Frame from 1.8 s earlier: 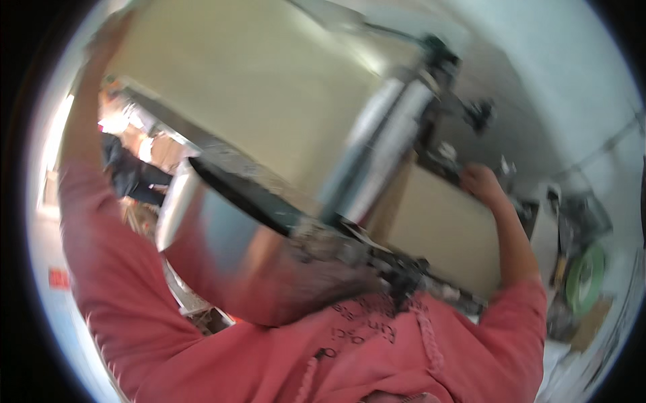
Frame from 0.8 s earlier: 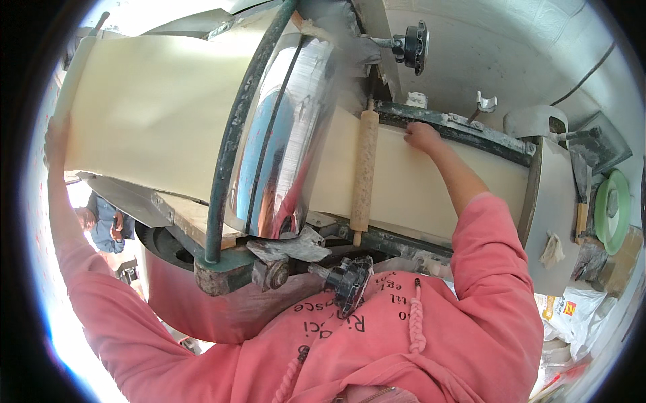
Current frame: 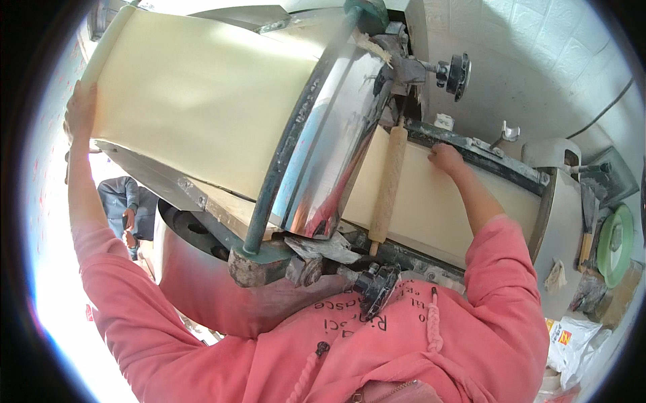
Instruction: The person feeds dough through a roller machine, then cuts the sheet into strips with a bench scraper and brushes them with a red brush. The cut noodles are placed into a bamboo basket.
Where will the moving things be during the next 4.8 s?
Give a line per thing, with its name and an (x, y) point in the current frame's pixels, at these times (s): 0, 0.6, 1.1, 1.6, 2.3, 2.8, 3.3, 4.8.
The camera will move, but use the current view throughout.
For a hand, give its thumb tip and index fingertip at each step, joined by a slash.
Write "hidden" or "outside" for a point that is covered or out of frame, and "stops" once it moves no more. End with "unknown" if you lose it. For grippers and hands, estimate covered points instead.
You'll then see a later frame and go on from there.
long pale dough sheet: (197, 101) (227, 85) (219, 77) (222, 79) (218, 79) (193, 66) (155, 85) (159, 90)
wooden pin wound with dough: (96, 65) (100, 61) (105, 56) (105, 58) (101, 69) (103, 63) (98, 74) (102, 76)
left hand: (93, 86)/(79, 82) (129, 79)/(100, 76) (114, 78)/(87, 77) (103, 75)/(86, 81) (101, 99)/(79, 98) (100, 77)/(97, 83) (88, 84)/(103, 83) (89, 88)/(94, 80)
right hand: (430, 158)/(433, 156) (430, 150)/(433, 146) (440, 154)/(445, 152) (431, 154)/(436, 149) (457, 155)/(461, 153) (523, 70)/(520, 78) (115, 38)/(134, 19) (117, 21)/outside

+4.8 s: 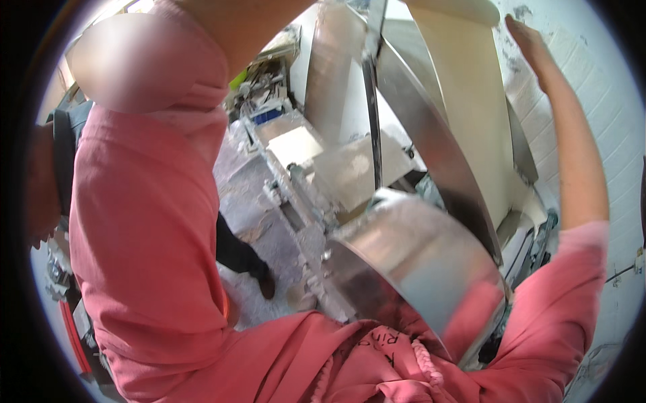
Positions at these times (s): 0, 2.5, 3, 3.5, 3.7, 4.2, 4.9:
long pale dough sheet: (469, 111) (457, 129) (462, 126) (467, 137) (450, 129) (450, 127) (458, 134)
wooden pin wound with dough: (454, 8) outside outside outside outside outside outside
left hand: outside outside outside outside (398, 25)/(407, 1) (407, 31)/outside (425, 35)/(434, 5)
right hand: (506, 21)/(504, 23) (452, 276)/(451, 273) (454, 279)/(453, 276) (458, 286)/(458, 284) (456, 281)/(455, 278) (453, 277)/(452, 275) (453, 274)/(453, 272)

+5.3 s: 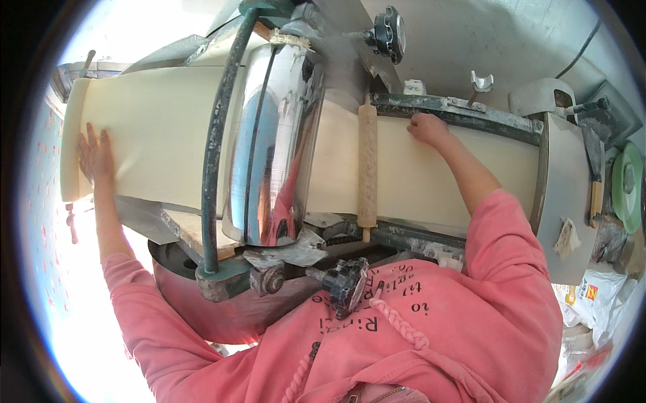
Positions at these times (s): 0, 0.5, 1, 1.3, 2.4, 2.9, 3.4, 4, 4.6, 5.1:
right hand: (410, 130)/(414, 128) (408, 130)/(412, 129) (407, 127)/(411, 124) (396, 127)/(401, 123) (419, 131)/(421, 126) (408, 131)/(412, 126) (425, 130)/(428, 126) (402, 131)/(406, 126) (434, 131)/(433, 126) (407, 129)/(412, 125)

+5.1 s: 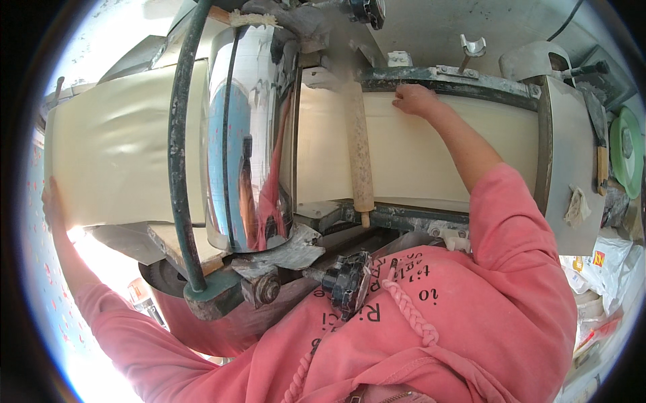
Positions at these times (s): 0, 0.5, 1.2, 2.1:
right hand: (395, 103)/(401, 99) (410, 105)/(413, 100) stops

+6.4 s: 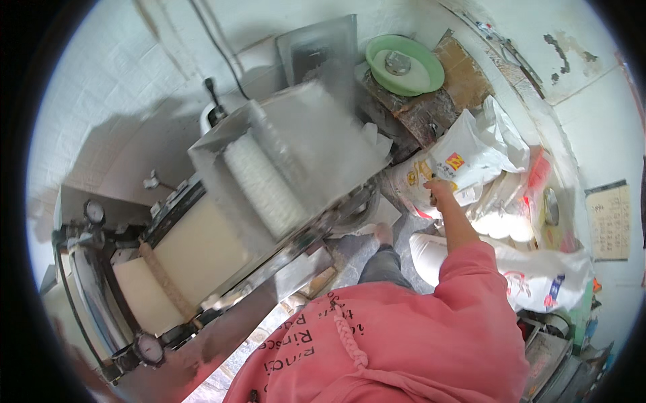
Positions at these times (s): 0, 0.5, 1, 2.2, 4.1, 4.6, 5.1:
metal flour scoop: (551, 207) (551, 207) (543, 225) hidden (279, 143) (321, 129) (513, 142)
right hand: (423, 182)/(427, 184) (426, 118)/(427, 113) (549, 236)/(549, 240) (460, 157)/(458, 158) (292, 91)/(279, 85) (380, 119)/(375, 107) (524, 166)/(525, 168)

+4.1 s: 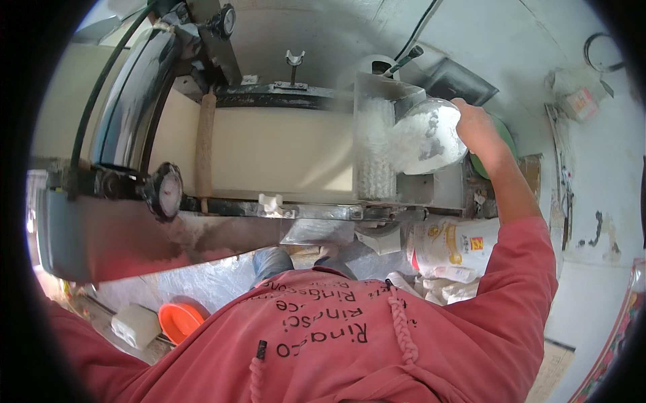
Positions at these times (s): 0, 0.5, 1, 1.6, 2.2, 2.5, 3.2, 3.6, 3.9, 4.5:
metal flour scoop: (429, 137) (454, 151) (529, 261) (486, 250) (500, 247) (516, 258) (287, 309) (124, 312) (114, 284) (90, 244)
steel flour hopper lid: (432, 176) (432, 176) (432, 176) (432, 176) (414, 135) (437, 157) (427, 128) (427, 128) hidden hidden
right hand: (466, 118)/(457, 104) (489, 181)/(489, 171) (519, 282)/(519, 284) (475, 253)/(473, 256) (490, 261)/(486, 262) (505, 272)/(504, 269) (362, 281)/(356, 268) (151, 297)/(147, 288) (136, 276)/(134, 266) (117, 246)/(117, 235)

